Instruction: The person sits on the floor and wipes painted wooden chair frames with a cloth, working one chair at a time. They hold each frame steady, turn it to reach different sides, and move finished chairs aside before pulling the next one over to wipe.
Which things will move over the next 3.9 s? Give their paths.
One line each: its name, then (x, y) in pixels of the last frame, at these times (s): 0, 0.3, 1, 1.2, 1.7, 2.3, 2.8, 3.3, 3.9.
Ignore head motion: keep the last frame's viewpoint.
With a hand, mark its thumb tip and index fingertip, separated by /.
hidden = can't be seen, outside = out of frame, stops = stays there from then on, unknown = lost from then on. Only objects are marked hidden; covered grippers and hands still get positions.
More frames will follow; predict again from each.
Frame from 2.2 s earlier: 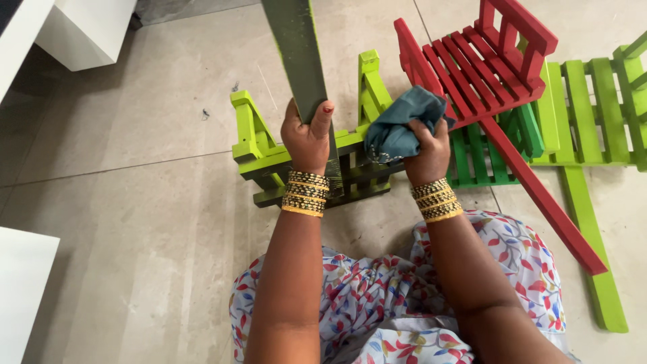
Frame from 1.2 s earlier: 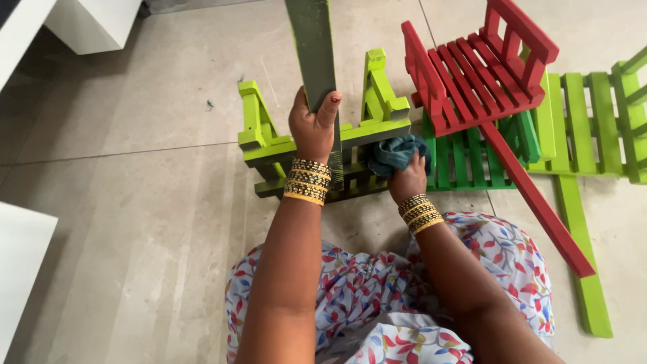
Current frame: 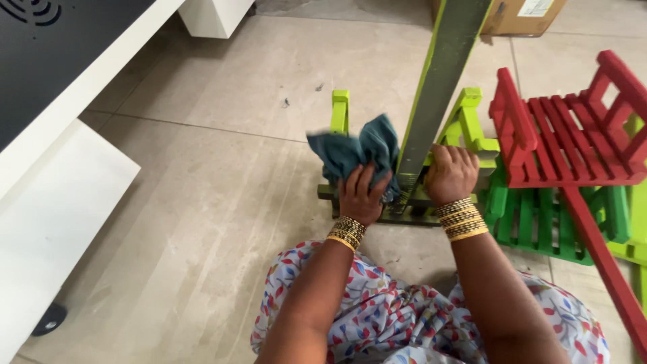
teal cloth: (354, 150) (342, 181) (334, 152) (327, 151) (345, 196) (322, 188) (309, 208) (328, 222) (361, 240)
left hand: (377, 186)/(390, 172) (358, 203)/(365, 187) (369, 176)/(373, 158) (341, 178)/(351, 168) (370, 213)/(368, 187) (332, 196)/(324, 177) (303, 198)/(297, 203) (337, 211)/(327, 214) (394, 232)/(375, 220)
right hand: (436, 154)/(433, 147) (437, 158)/(432, 151) (432, 159)/(428, 152) (433, 160)/(427, 152) (434, 160)/(428, 153) (431, 160)/(425, 153) (427, 163)/(421, 155) (432, 164)/(426, 154) (431, 167)/(425, 157)

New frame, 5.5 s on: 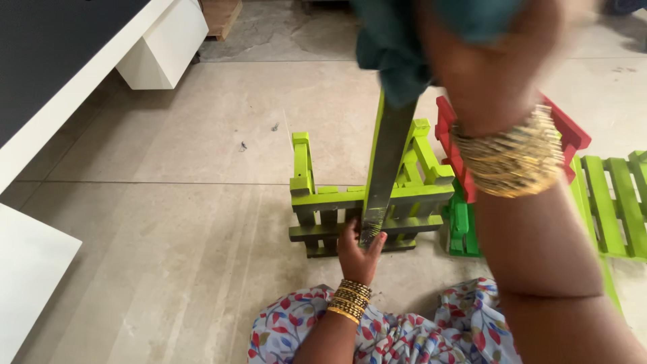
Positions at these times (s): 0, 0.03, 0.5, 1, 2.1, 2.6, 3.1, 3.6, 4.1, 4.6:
lime green wooden chair frame: (376, 202) (376, 202) (334, 202) (372, 207) (325, 206) (369, 208) (368, 202) (397, 197) (363, 212) (277, 190)
teal cloth: (409, 35) (403, 41) (368, 184) (388, 77) (362, 193) (391, 88) (373, 236) (416, 268) (407, 276) (408, 270)
left hand: (381, 235)/(356, 221) (383, 235)/(357, 220) (374, 234)/(356, 218) (373, 237)/(357, 225) (370, 237)/(355, 221) (368, 238)/(354, 222) (366, 243)/(356, 222) (376, 175)/(332, 153) (278, 134)/(253, 122) (128, 191)/(85, 189)
right hand: (439, 34)/outside (421, 30)/outside (361, 204)/(357, 185) (394, 80)/(413, 52) (365, 216)/(360, 209) (373, 113)/(390, 99) (385, 258)/(376, 251) (423, 277)/(414, 265) (412, 274)/(407, 265) (416, 267)/(409, 259)

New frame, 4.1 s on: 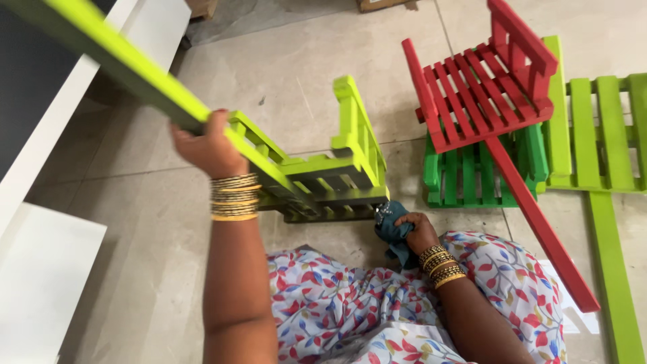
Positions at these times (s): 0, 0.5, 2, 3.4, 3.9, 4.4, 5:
lime green wooden chair frame: (308, 177) (239, 164) (250, 195) (216, 197) stops
red wooden chair frame: (477, 93) (477, 93) (477, 93) (477, 93) (486, 96) (428, 119) (327, 130)
teal cloth: (394, 231) (397, 224) (401, 238) (359, 248) (350, 243) (370, 226) (393, 208)
left hand: (218, 113)/(193, 105) (102, 185)/(71, 187) (195, 274)/(203, 271) (404, 185)/(397, 177) (520, 167)/(513, 175) (418, 185)/(417, 186) (354, 206)/(349, 205)
right hand: (400, 228)/(394, 220) (405, 221)/(397, 213) (416, 247)/(403, 234) (372, 257)/(360, 248) (362, 261)/(355, 250) (362, 255)/(351, 246) (404, 213)/(399, 198)

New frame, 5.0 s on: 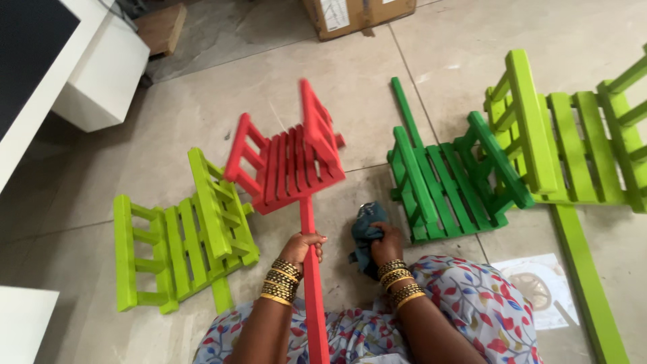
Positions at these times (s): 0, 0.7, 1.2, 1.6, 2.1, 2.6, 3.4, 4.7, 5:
red wooden chair frame: (291, 164) (316, 165) (272, 211) (291, 231) (308, 222) (310, 208) (304, 189) (313, 220) (314, 225)
teal cloth: (367, 233) (372, 236) (376, 233) (369, 234) (375, 234) (369, 199) (308, 257) (202, 76) (261, 87)
left hand: (327, 236)/(322, 235) (312, 238)/(308, 236) (181, 227)/(184, 215) (236, 162)/(231, 160) (272, 181)/(266, 154) (281, 231)/(276, 195) (286, 210)/(272, 185) (305, 218)/(292, 198) (307, 217)/(293, 197)
right hand: (378, 237)/(372, 222) (377, 232)/(376, 220) (381, 227)/(381, 216) (371, 230)/(372, 216) (376, 228)/(383, 217) (370, 210)/(378, 176) (313, 273)/(312, 241) (210, 78)/(217, 56) (260, 123)/(261, 119)

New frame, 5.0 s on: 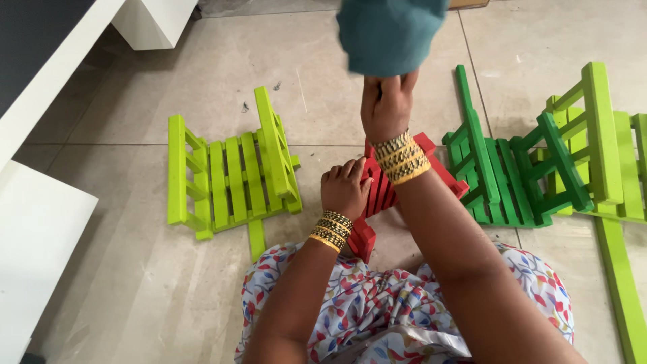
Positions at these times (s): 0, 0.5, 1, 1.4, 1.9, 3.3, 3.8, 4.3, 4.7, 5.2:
red wooden chair frame: (380, 187) (390, 180) (394, 178) (383, 184) (382, 191) (390, 185) (390, 182) (387, 178) (389, 173) (386, 181)
teal cloth: (389, 32) (393, 31) (453, 26) (376, 38) (375, 119) (396, 256) (395, 282) (396, 232) (361, 194) (374, 214)
left hand: (371, 179)/(362, 157) (371, 178)/(363, 156) (373, 179)/(364, 157) (371, 181)/(364, 159) (372, 181)/(363, 171) (350, 180)/(341, 165) (371, 218)/(362, 203) (372, 239)/(337, 199) (361, 245)/(342, 211) (355, 238)/(353, 229)
right hand: (370, 71)/(379, 66) (356, 26)/outside outside (385, 18)/outside (373, 107)/(408, 91) (409, 263)/(402, 237) (406, 295)/(388, 277) (410, 244)/(411, 206) (361, 202)/(357, 175) (384, 221)/(377, 199)

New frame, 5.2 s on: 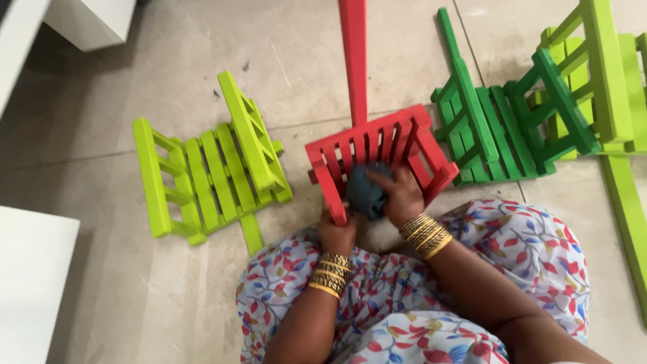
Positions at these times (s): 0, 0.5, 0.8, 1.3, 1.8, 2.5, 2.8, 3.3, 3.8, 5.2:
red wooden chair frame: (374, 152) (376, 154) (380, 136) (380, 131) (378, 132) (377, 149) (370, 145) (350, 152) (348, 162) (355, 166)
teal cloth: (366, 188) (377, 199) (366, 162) (380, 161) (364, 164) (382, 215) (448, 179) (421, 199) (491, 171) (471, 177)
left hand: (350, 216)/(347, 206) (353, 214)/(350, 205) (353, 215)/(352, 203) (358, 215)/(352, 201) (355, 213)/(348, 197) (343, 198)/(332, 181) (330, 178)/(309, 165) (388, 214)/(360, 180) (408, 223)/(386, 186) (412, 219)/(395, 190)
right hand: (378, 194)/(366, 173) (381, 195)/(372, 183) (377, 168)/(378, 152) (386, 159)/(394, 147) (366, 176)/(382, 153) (402, 227)/(396, 206) (461, 182)/(482, 164) (440, 198)/(434, 186) (490, 175)/(532, 155) (464, 186)/(480, 155)

